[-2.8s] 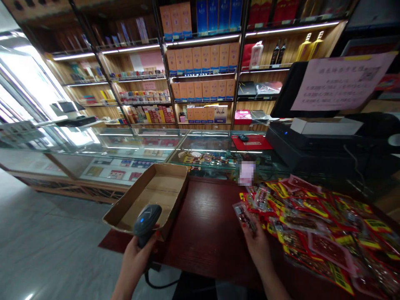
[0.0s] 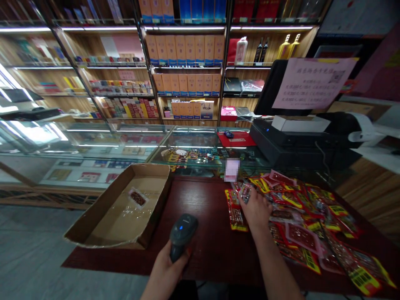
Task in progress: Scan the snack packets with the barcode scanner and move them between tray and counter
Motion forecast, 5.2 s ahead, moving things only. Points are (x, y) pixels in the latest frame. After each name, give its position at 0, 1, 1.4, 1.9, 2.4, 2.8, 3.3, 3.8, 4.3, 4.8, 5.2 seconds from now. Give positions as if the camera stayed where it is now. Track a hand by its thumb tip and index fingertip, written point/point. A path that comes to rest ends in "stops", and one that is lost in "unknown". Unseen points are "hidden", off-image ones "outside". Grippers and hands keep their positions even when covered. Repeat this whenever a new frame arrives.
black handheld barcode scanner: (184, 232) (183, 238) (185, 242) (182, 238) (177, 239) (179, 234) (173, 238) (177, 239) (176, 240) (179, 241) (182, 246)
small clear packet of dark jerky: (244, 193) (212, 208) (212, 207) (211, 207) (129, 204) stops
yellow-ended packet of spicy strips: (236, 212) (236, 212) (236, 212) (236, 212) (236, 212) (231, 211) (235, 217) (219, 205) (208, 212) stops
left hand: (194, 248)/(187, 248) (193, 256)/(187, 258) (195, 262)/(190, 259) (191, 256)/(186, 258) (187, 252)/(182, 255) (190, 248)/(184, 250) (182, 253)/(178, 248) (185, 255)/(181, 252) (186, 256)/(180, 256) (187, 258)/(182, 258) (190, 266)/(186, 265)
right hand: (242, 196)/(249, 187) (219, 215)/(222, 213) (218, 217)/(221, 211) (218, 212)/(221, 210) (188, 202)/(187, 192) (231, 215)/(234, 209) (238, 223)/(240, 216) (233, 220)/(230, 210) (219, 221)/(219, 212) stops

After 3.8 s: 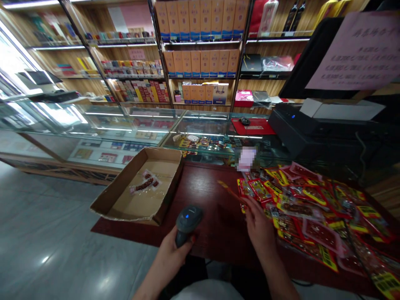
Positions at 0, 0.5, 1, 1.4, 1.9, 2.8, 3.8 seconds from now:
black handheld barcode scanner: (189, 221) (188, 222) (191, 223) (194, 227) (194, 230) (194, 229) (185, 222)
yellow-ended packet of spicy strips: (233, 193) (220, 199) (219, 199) (220, 198) (218, 198) (217, 197) (155, 199)
left hand: (197, 237)/(193, 233) (199, 238)/(192, 236) (200, 240)/(194, 238) (202, 247)/(197, 245) (202, 250)/(198, 247) (203, 249)/(198, 247) (195, 236)/(188, 240)
right hand: (245, 208)/(242, 199) (230, 208)/(230, 200) (229, 205)/(230, 197) (230, 206)/(230, 199) (229, 205)/(228, 198) (228, 204)/(227, 198) (220, 194)/(217, 188)

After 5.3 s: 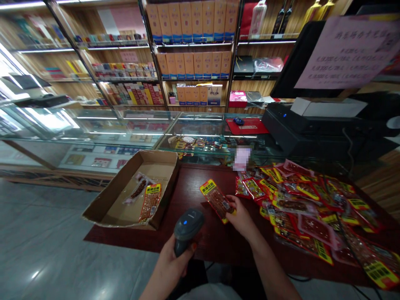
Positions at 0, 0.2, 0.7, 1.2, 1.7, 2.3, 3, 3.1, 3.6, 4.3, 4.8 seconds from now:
black handheld barcode scanner: (188, 227) (190, 229) (194, 231) (187, 225) (187, 226) (190, 227) (195, 225) (196, 226) (201, 231) (196, 229) (195, 232)
yellow-ended packet of spicy strips: (216, 200) (218, 197) (215, 198) (193, 176) (140, 200) stops
small red snack packet: (253, 188) (253, 188) (253, 188) (253, 188) (247, 184) (243, 187) (225, 197) (225, 197) (228, 194) (224, 193) (145, 195)
left hand: (198, 242)/(192, 242) (199, 246)/(194, 241) (204, 250)/(199, 244) (199, 241)/(192, 242) (198, 241)/(191, 243) (201, 244)/(194, 243) (203, 242)/(198, 238) (205, 243)/(200, 237) (204, 251)/(205, 241) (202, 247)/(199, 236) (204, 249)/(199, 239)
right hand: (227, 212)/(225, 197) (227, 205)/(228, 198) (226, 206)/(226, 199) (202, 185)/(204, 178) (241, 184)/(238, 179) (243, 191)/(244, 185) (229, 198)/(228, 198) (231, 198)/(229, 198) (233, 196)/(231, 198) (229, 192)/(227, 193) (209, 179)/(207, 171)

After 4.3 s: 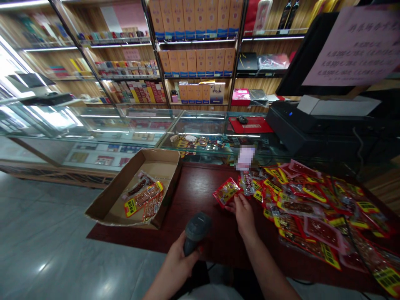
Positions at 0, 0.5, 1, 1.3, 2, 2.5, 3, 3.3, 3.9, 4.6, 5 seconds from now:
small red snack packet: (227, 193) (145, 193) stops
clear red-printed jerky packet: (247, 183) (247, 183) (246, 176) (237, 192) (229, 198) (222, 201) (224, 197) (224, 197) (205, 185) (144, 200) (144, 200)
small red snack packet: hidden hidden hidden hidden (243, 185) (243, 185) (243, 185) (243, 185) (243, 185) (240, 190) (231, 197)
left hand: (204, 248)/(201, 236) (206, 250)/(201, 239) (207, 247)/(202, 238) (205, 244)/(200, 237) (207, 243)/(202, 238) (206, 243)/(201, 238) (205, 241)/(200, 237) (204, 241)/(200, 237) (201, 239)/(196, 232) (202, 238)/(197, 235) (206, 242)/(200, 236)
right hand: (231, 192)/(230, 193) (211, 178)/(210, 171) (245, 185)/(247, 175) (235, 195)/(234, 192) (237, 196)/(236, 194) (229, 202)/(229, 196) (231, 200)/(233, 197) (230, 200)/(233, 197) (211, 188)/(215, 185) (235, 199)/(233, 192) (231, 200)/(234, 184)

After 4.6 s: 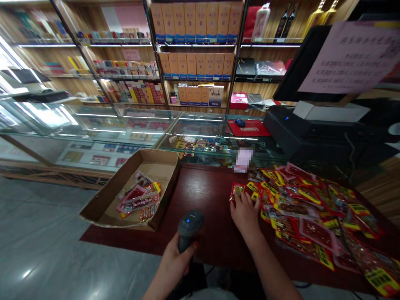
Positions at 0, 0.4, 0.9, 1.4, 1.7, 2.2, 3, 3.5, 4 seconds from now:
black handheld barcode scanner: (190, 226) (193, 227) (198, 228) (203, 231) (203, 231) (199, 229) (196, 224) (194, 230) (194, 228)
small red snack packet: (238, 192) (230, 199) (231, 195) (227, 194) (227, 195) (229, 191) (148, 191) stops
long clear packet of brown jerky: hidden hidden hidden hidden hidden hidden (284, 211) (216, 206) (218, 211)
left hand: (201, 240)/(195, 237) (204, 243)/(198, 238) (208, 247)/(203, 240) (204, 252)/(208, 242) (205, 251)/(209, 242) (205, 246)/(202, 235) (203, 241)/(199, 234) (203, 247)/(199, 239) (200, 245)/(197, 240)
right hand: (233, 201)/(231, 194) (229, 202)/(233, 186) (231, 195)/(228, 202) (229, 196)/(228, 196) (232, 195)/(230, 200) (233, 189)/(230, 195) (281, 216)/(268, 203) (216, 205)/(211, 202) (227, 216)/(226, 211)

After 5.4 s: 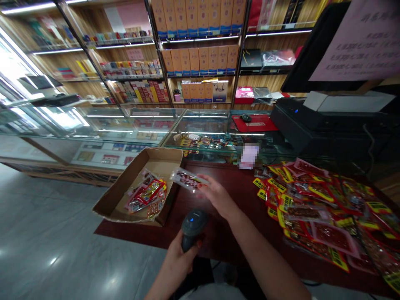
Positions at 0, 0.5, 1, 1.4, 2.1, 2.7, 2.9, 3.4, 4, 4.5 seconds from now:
long clear packet of brown jerky: (189, 181) (146, 205) stops
long clear packet of brown jerky: (306, 212) (306, 208) (266, 198) (221, 215) (228, 205) (227, 201) (197, 179) (145, 194) stops
yellow-ended packet of spicy strips: hidden hidden hidden (295, 212) (295, 212) (295, 212) (295, 212) (291, 210) (276, 198) (223, 196)
right hand: (198, 185)/(196, 178) (299, 211)/(287, 196) (265, 202)/(267, 196) (233, 224)/(220, 216) (235, 208)/(233, 205) (232, 204)/(231, 201) (203, 185)/(201, 181) (286, 204)/(280, 194) (283, 210)/(284, 198) (228, 206)/(229, 193)

